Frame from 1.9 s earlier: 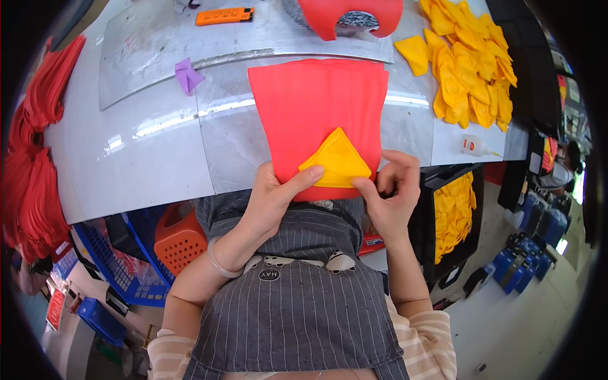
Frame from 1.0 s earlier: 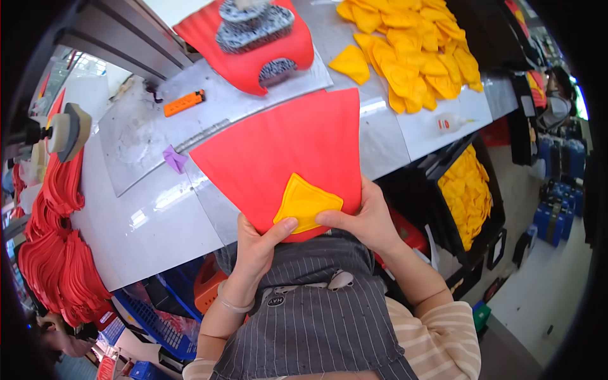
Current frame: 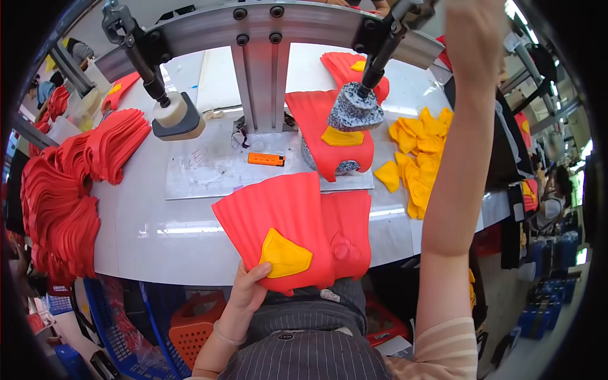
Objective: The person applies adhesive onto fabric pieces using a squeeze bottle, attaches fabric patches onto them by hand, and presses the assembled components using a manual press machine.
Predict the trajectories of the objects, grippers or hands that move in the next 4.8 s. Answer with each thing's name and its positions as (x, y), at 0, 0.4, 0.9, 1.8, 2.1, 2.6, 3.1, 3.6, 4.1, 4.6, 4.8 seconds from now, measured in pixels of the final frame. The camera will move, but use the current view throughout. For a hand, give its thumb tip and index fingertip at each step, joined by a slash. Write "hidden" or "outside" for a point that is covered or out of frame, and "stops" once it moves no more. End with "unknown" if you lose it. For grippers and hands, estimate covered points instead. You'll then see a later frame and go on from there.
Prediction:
red fabric piece with yellow patch: (331, 133) (331, 133) (346, 135) (361, 78) (373, 75) (373, 75) (373, 75) (373, 75) (373, 75) (373, 75) hidden
red fabric piece: (280, 226) (282, 222) (287, 213) (290, 204) (307, 197) (335, 133) (331, 137) (334, 150) stops
yellow fabric patch: (283, 256) (284, 249) (291, 241) (299, 232) (321, 224) (353, 148) (349, 136) (347, 139) (347, 139) hidden hidden
white press lever handle: hidden hidden hidden hidden hidden hidden hidden hidden hidden (414, 96) (382, 128)
left hand: (268, 264)/(269, 239) (267, 260)/(267, 234) (274, 248)/(278, 224) (290, 237)/(287, 213) (312, 228)/(304, 204) (341, 148)/(319, 123) (341, 134)/(321, 116) (325, 135)/(302, 116) (311, 97)/(306, 84) (300, 108)/(328, 109) (315, 124)/(317, 117)
right hand: outside (381, 132)/(384, 129) (366, 147)/(386, 139) (382, 72)/(383, 73) (402, 111)/(392, 113) (364, 170)/(376, 139) (358, 155)/(378, 130) outside (423, 17)/outside (358, 150)/(382, 125) (362, 116)/(379, 111)

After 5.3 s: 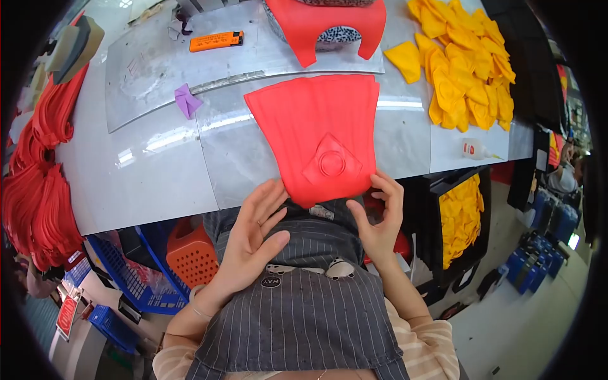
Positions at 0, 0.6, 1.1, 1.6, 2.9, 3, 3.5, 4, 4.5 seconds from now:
yellow fabric patch: (405, 60) (405, 60) (405, 60) (405, 60) (405, 60) (405, 60) (405, 60) (401, 92) (411, 122)
glue squeeze bottle: (474, 149) (474, 149) (474, 149) (452, 154) (443, 168) (462, 159) (474, 149) stops
left hand: (284, 232)/(272, 180) (262, 222)/(253, 176) (313, 184)/(314, 162) (316, 187)/(313, 162) (314, 191)/(310, 160) (314, 191)/(310, 160) (317, 190)/(316, 161) (315, 195)/(316, 164) (316, 201)/(315, 179)
right hand: (351, 201)/(372, 180) (358, 203)/(365, 169) (458, 169)/(473, 175) (458, 156)/(451, 146) (441, 170)/(446, 157) (456, 161)/(468, 148) (433, 114)/(445, 107) (395, 104)/(414, 78) (422, 137)/(426, 117)

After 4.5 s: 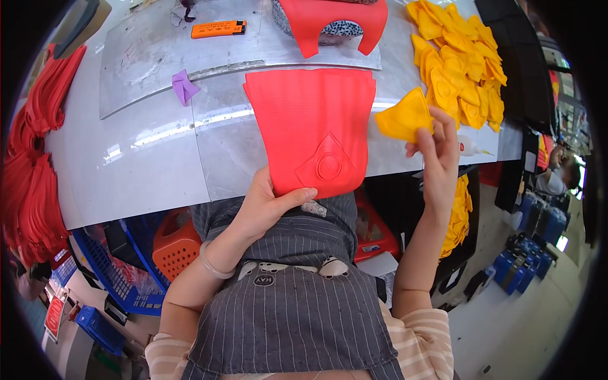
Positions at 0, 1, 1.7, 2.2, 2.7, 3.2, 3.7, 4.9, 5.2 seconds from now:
red fabric piece: (333, 13) (333, 13) (333, 13) (333, 13) (333, 13) (333, 13) outside outside outside
red fabric piece: (313, 129) (312, 127) (326, 134) (325, 126) (270, 120) (259, 117) (258, 113) (329, 9) outside
yellow fabric patch: (407, 118) (332, 164) (334, 187) (335, 181) (275, 169) (266, 166) (262, 157) (363, 18) outside
stack of red fabric pieces: (313, 129) (307, 127) hidden hidden (353, 128) stops
left hand: (314, 191)/(313, 170) (315, 190)/(314, 171) (318, 194)/(317, 167) (318, 198)/(318, 168) (251, 186)/(254, 143) (243, 184)/(243, 144) (241, 176)/(240, 136) (347, 24)/outside outside
right hand: (419, 130)/(423, 112) (344, 174)/(350, 154) (357, 218)/(367, 159) (351, 202)/(369, 144) unknown

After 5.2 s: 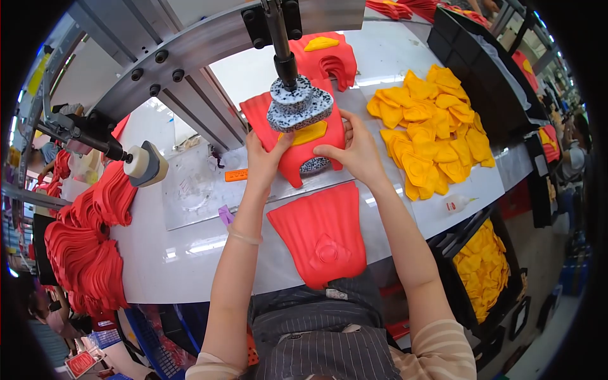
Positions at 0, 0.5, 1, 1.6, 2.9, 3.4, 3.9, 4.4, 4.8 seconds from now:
red fabric piece: (296, 133) (298, 135) (306, 146) stops
glue squeeze bottle: (456, 203) (456, 203) hidden hidden (455, 202) (389, 248) (373, 257) (410, 239) (460, 200)
left hand: (291, 135)/(273, 121) (298, 135)/(272, 119) (264, 139)/(249, 125) (253, 163)/(255, 143) (319, 263)/(319, 246) (325, 268)/(318, 247) (325, 268)/(318, 247) (323, 267)/(318, 244) (315, 268)/(317, 246)

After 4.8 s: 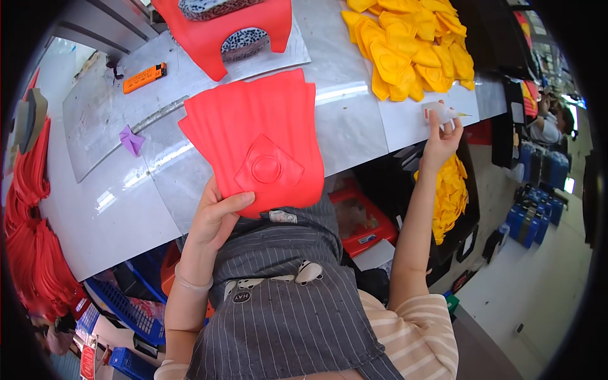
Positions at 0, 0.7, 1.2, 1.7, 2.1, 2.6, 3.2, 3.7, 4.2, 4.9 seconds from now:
red fabric piece: (258, 141) (240, 157) (238, 148) (237, 149) (238, 149) (241, 144) (236, 151) (231, 160) (206, 155) (170, 183)
yellow fabric patch: hidden hidden (276, 183) (271, 179) (264, 182) (265, 186) (259, 186) (257, 199) (235, 191) (196, 219)
stack of red fabric pieces: (258, 141) (232, 161) (228, 152) (225, 154) hidden hidden hidden hidden hidden hidden
left hand: (250, 195)/(250, 159) (251, 214)/(247, 178) (255, 210)/(249, 179) (255, 209)/(252, 183) (243, 194)/(250, 175) (248, 206)/(250, 187) (238, 205)/(240, 170) (238, 217)/(238, 179) (219, 211)/(224, 170) (180, 236)/(189, 189)
right hand: (433, 115)/(450, 113) (375, 61)/(397, 49) (288, 194)/(302, 169) (278, 192)/(291, 173) (289, 196)/(322, 162) (277, 204)/(292, 153) (275, 206)/(291, 147) (270, 214)/(293, 147) (252, 206)/(263, 144) unknown

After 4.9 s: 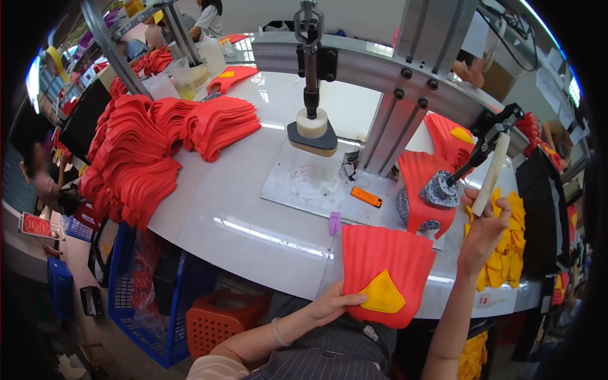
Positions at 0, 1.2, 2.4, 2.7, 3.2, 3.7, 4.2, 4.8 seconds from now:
red fabric piece: (424, 195) (435, 195) (478, 152) (478, 152) (478, 152) (478, 152) hidden hidden
yellow fabric patch: hidden (448, 202) (480, 144) (480, 144) (480, 144) (480, 144) hidden hidden
red fabric piece: (386, 269) (379, 255) (425, 228) (435, 197) (433, 199) (430, 209) stops
yellow fabric patch: (382, 294) (378, 280) (434, 246) (448, 204) (447, 202) (448, 204) hidden hidden
white press lever handle: (490, 175) hidden hidden hidden hidden hidden (484, 209) hidden
left hand: (363, 296)/(373, 278) (361, 283)/(367, 265) (419, 245)/(414, 228) (436, 199)/(427, 182) (436, 197)/(425, 180) (433, 179)/(428, 163) (426, 186)/(417, 169) (371, 309)/(369, 290)
right hand: (499, 221)/(488, 199) (452, 204)/(465, 201) (447, 260)/(451, 243) (446, 220)/(460, 200) (450, 213)/(468, 198) (554, 131)/(571, 123) (471, 193)/(479, 200) (419, 304)/(433, 291)

